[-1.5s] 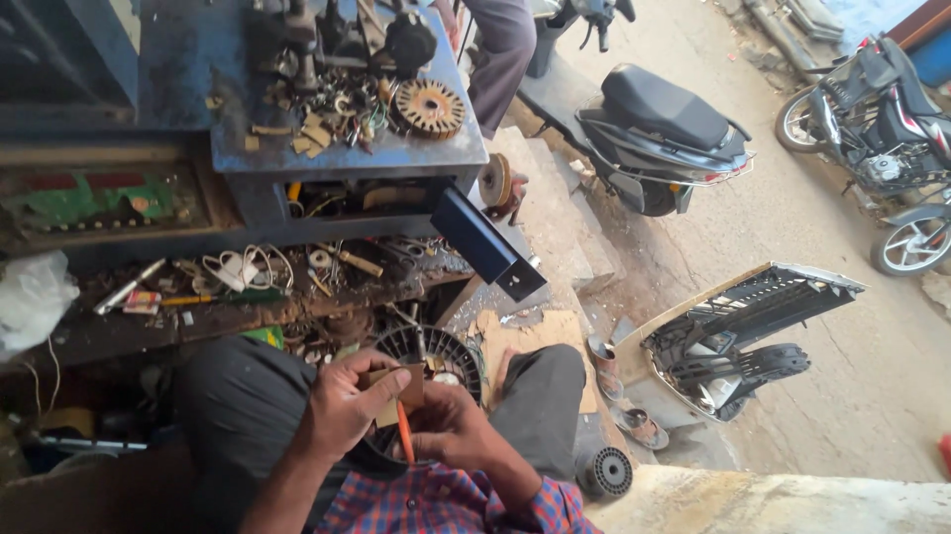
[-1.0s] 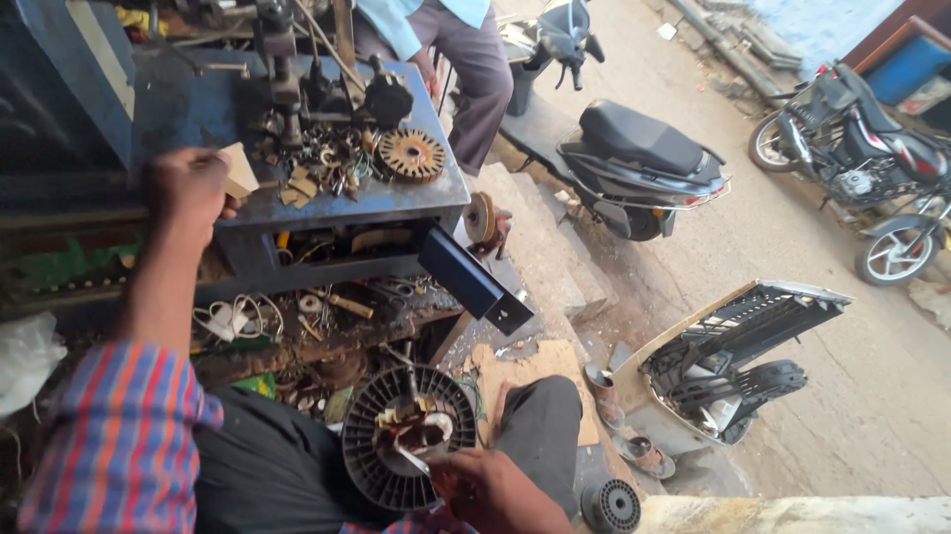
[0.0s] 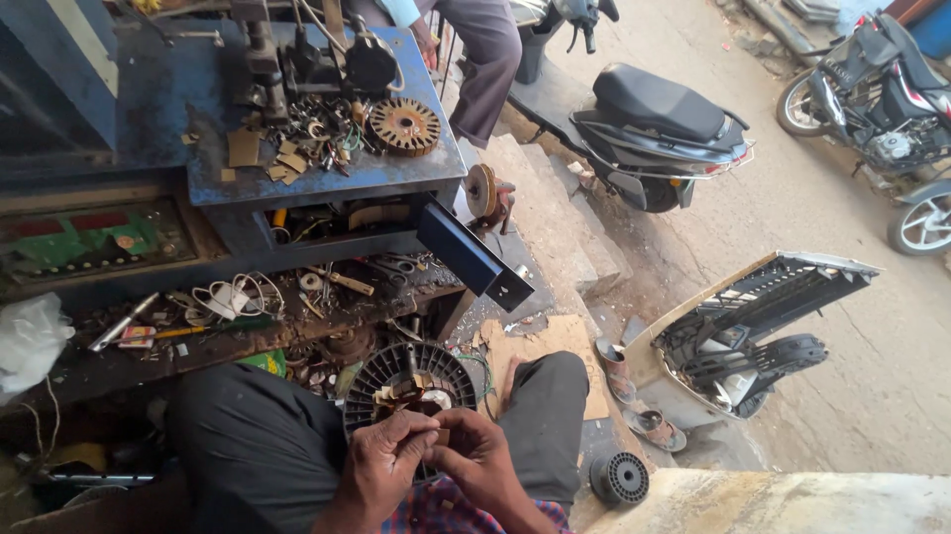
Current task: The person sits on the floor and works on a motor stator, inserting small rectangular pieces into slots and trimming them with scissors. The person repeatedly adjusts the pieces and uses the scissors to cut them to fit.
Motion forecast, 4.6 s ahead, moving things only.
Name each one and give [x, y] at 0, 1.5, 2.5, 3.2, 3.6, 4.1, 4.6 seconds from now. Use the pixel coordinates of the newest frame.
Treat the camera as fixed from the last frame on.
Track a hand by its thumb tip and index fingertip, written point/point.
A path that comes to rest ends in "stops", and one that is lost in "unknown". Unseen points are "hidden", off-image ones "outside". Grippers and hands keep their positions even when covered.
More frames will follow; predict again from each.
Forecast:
orange-handled scissors: hidden [429, 438] hidden [458, 475] [468, 480] [482, 488] [436, 496]
small brown insulation paper strip: [440, 438] [391, 419] [387, 433] [379, 434] [389, 434] [388, 422] [395, 423]
left hand: [431, 433]/[429, 420] [391, 421]/[395, 402] [384, 428]/[391, 410] [380, 427]/[387, 412] [392, 430]/[395, 414] [387, 427]/[383, 408] [399, 435]/[396, 416]
right hand: [428, 451]/[431, 427] [440, 493]/[429, 452] [462, 491]/[452, 452] [456, 483]/[468, 462] [462, 493]/[446, 474] [506, 510]/[482, 477] outside/[423, 470]

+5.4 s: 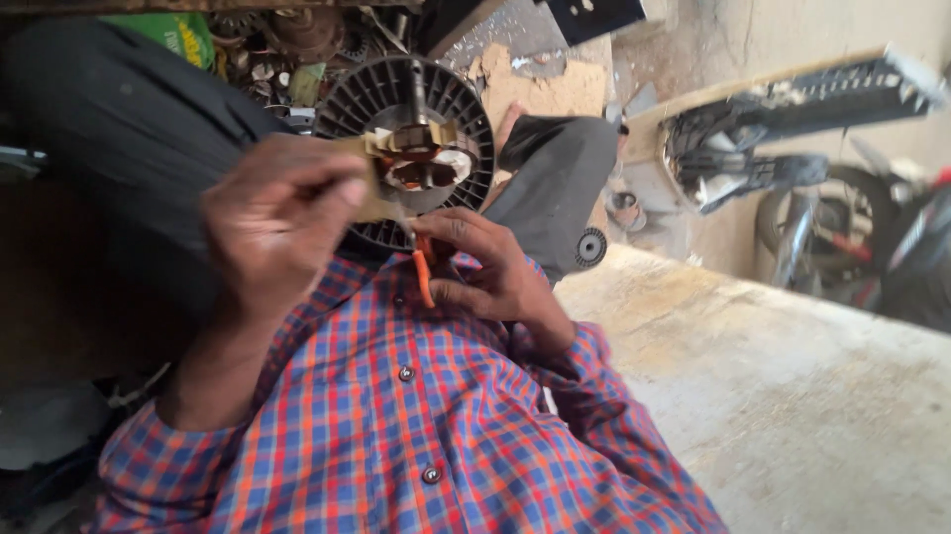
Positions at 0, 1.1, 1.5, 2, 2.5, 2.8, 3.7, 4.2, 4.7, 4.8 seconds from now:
orange-handled scissors: [418, 255] [414, 220] [413, 224] [432, 253] [428, 258] [424, 252] [413, 243] [408, 239] stops
small brown insulation paper strip: [361, 178] [389, 230] [388, 216] [388, 185] [380, 186] [377, 206] [375, 165] [382, 156] stops
left hand: [357, 184]/[347, 155] [391, 205]/[389, 183] [394, 210]/[384, 170] [390, 211]/[381, 201] [379, 211]/[376, 183] [385, 196]/[376, 178] [374, 176]/[370, 156] [379, 162]/[367, 151] stops
right hand: [430, 288]/[415, 230] [420, 285]/[411, 220] [423, 283]/[417, 215] [439, 292]/[424, 233] [440, 300]/[424, 235] [435, 303]/[419, 226] [425, 291]/[408, 215] [421, 286]/[407, 212] stops

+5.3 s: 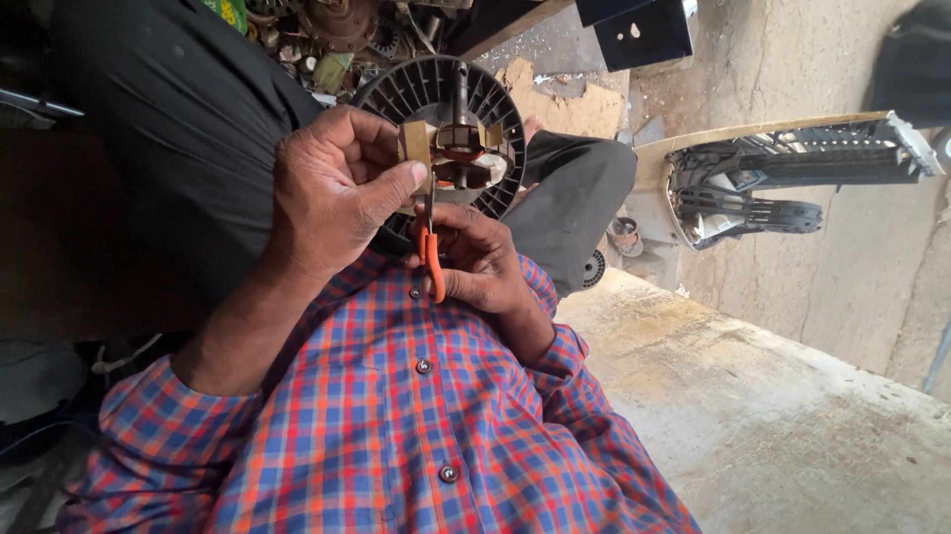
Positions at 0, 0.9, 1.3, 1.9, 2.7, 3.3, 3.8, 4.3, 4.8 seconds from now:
orange-handled scissors: [429, 237] [426, 234] [432, 237] [442, 218] [467, 207] stops
small brown insulation paper strip: [418, 153] [412, 178] [417, 197] [385, 150] [410, 137] [447, 183] [464, 182] [476, 195] [484, 188]
left hand: [417, 163]/[403, 145] [411, 164]/[410, 139] [412, 171]/[411, 152] [384, 161]/[391, 136] [392, 126]/[400, 106] [417, 185]/[419, 174] [461, 191]/[454, 150] [469, 201]/[489, 161] [473, 199]/[497, 155]
right hand: [431, 286]/[428, 209] [420, 262]/[419, 203] [423, 262]/[417, 205] [430, 234]/[428, 187] [465, 148]/[461, 126] [466, 203]/[471, 181] [479, 202]/[486, 185] [477, 212]/[487, 193] [469, 217]/[499, 184]

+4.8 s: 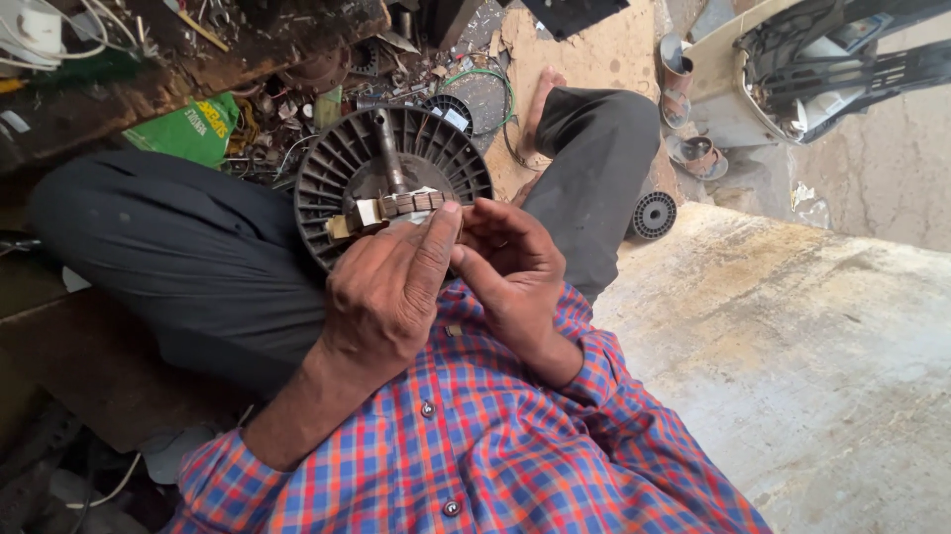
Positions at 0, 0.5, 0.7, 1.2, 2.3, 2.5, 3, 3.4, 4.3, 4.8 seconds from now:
motor stator with shaft: [398, 209] [413, 197] [419, 204] [400, 210] [416, 231] [410, 225] [408, 222] [406, 219] [403, 208] [400, 210]
small brown insulation paper strip: [459, 223] [452, 209] [448, 195] [429, 196] hidden hidden hidden hidden [461, 172] [454, 176]
left hand: [444, 245]/[448, 200] [446, 215]/[437, 169] [440, 211]/[416, 132] [413, 224]/[375, 146] [431, 212]/[419, 211] [436, 212]/[418, 210] [435, 254]/[428, 243] [467, 185]/[498, 166] [413, 216]/[364, 144] [416, 215]/[374, 146]
right hand: [461, 248]/[482, 205] [458, 219]/[485, 170] [451, 211]/[470, 155] [430, 223]/[440, 164] [437, 228]/[430, 176] [433, 228]/[431, 183] [451, 225]/[439, 186] [446, 194]/[446, 153] [451, 204]/[464, 170] [446, 206]/[462, 168]

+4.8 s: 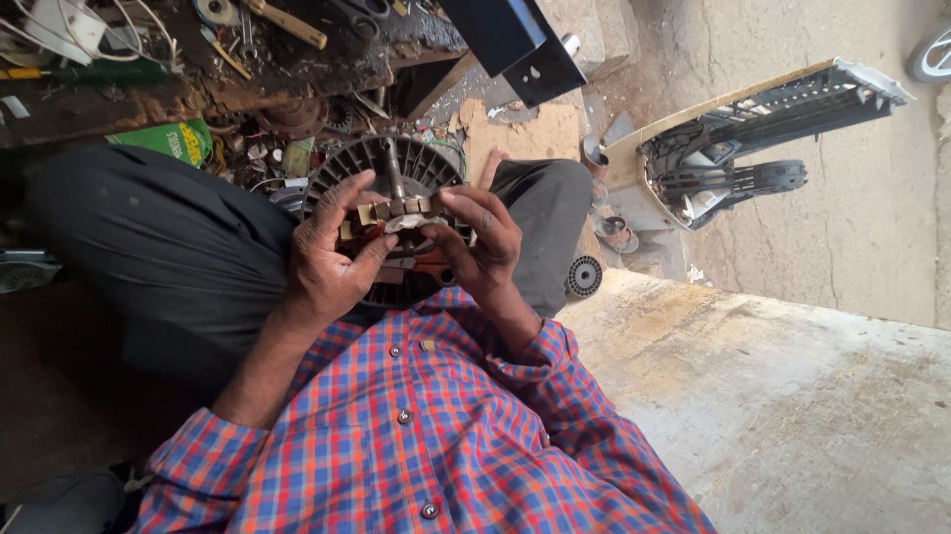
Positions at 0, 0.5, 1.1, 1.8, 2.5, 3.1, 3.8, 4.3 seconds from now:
motor stator with shaft: [400, 217] [398, 213] [407, 215] [407, 268] [412, 218] [400, 208] stops
left hand: [399, 235]/[374, 168] [400, 231]/[379, 166] [398, 229]/[387, 173] [384, 296]/[389, 244] [419, 271]/[417, 166] [413, 214]/[403, 136] [374, 229]/[371, 201] [378, 225]/[371, 200]
right hand: [426, 230]/[446, 196] [423, 223]/[431, 194] [452, 230]/[451, 204] [439, 305]/[451, 274] [448, 247]/[446, 216] [430, 213]/[431, 194] [414, 223]/[426, 188] [417, 221]/[431, 185]

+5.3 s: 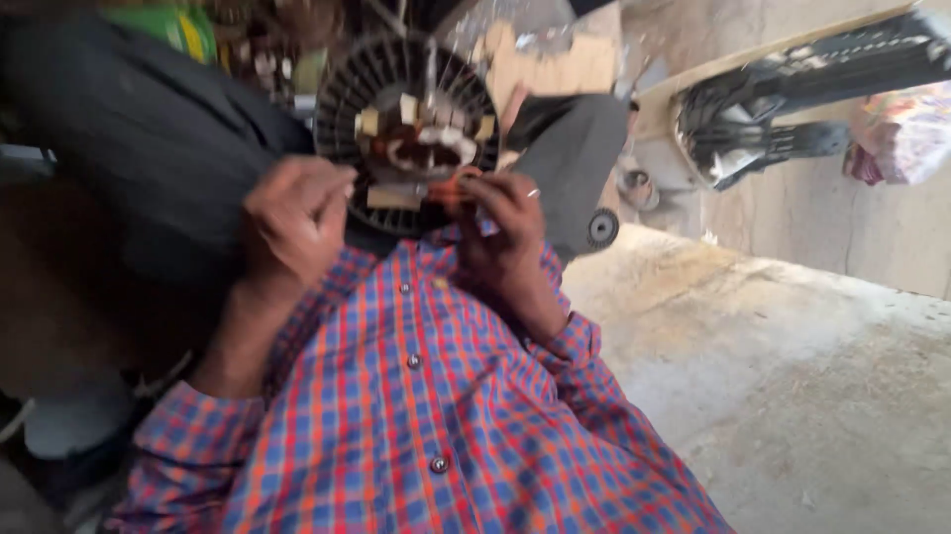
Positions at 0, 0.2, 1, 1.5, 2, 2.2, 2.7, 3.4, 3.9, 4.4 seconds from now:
small brown insulation paper strip: [392, 197] [397, 199] [426, 233] [437, 200] [433, 193] [430, 173] [436, 160] [443, 150] [433, 146] [418, 133]
left hand: [356, 185]/[358, 173] [376, 211]/[367, 189] [403, 234]/[406, 214] [425, 204]/[421, 187] [416, 183]/[415, 162] [407, 173]/[401, 154] [420, 172]/[413, 159] [434, 165]/[422, 129] [428, 153]/[408, 127] [394, 135]/[370, 48]
right hand: [460, 205]/[465, 184] [470, 200]/[478, 180] [440, 235]/[444, 201] [461, 204]/[460, 186] [436, 214]/[446, 181] [453, 198]/[457, 174] [452, 186]/[460, 162] [448, 183]/[458, 140] [436, 159]/[465, 102] [421, 157]/[450, 77]

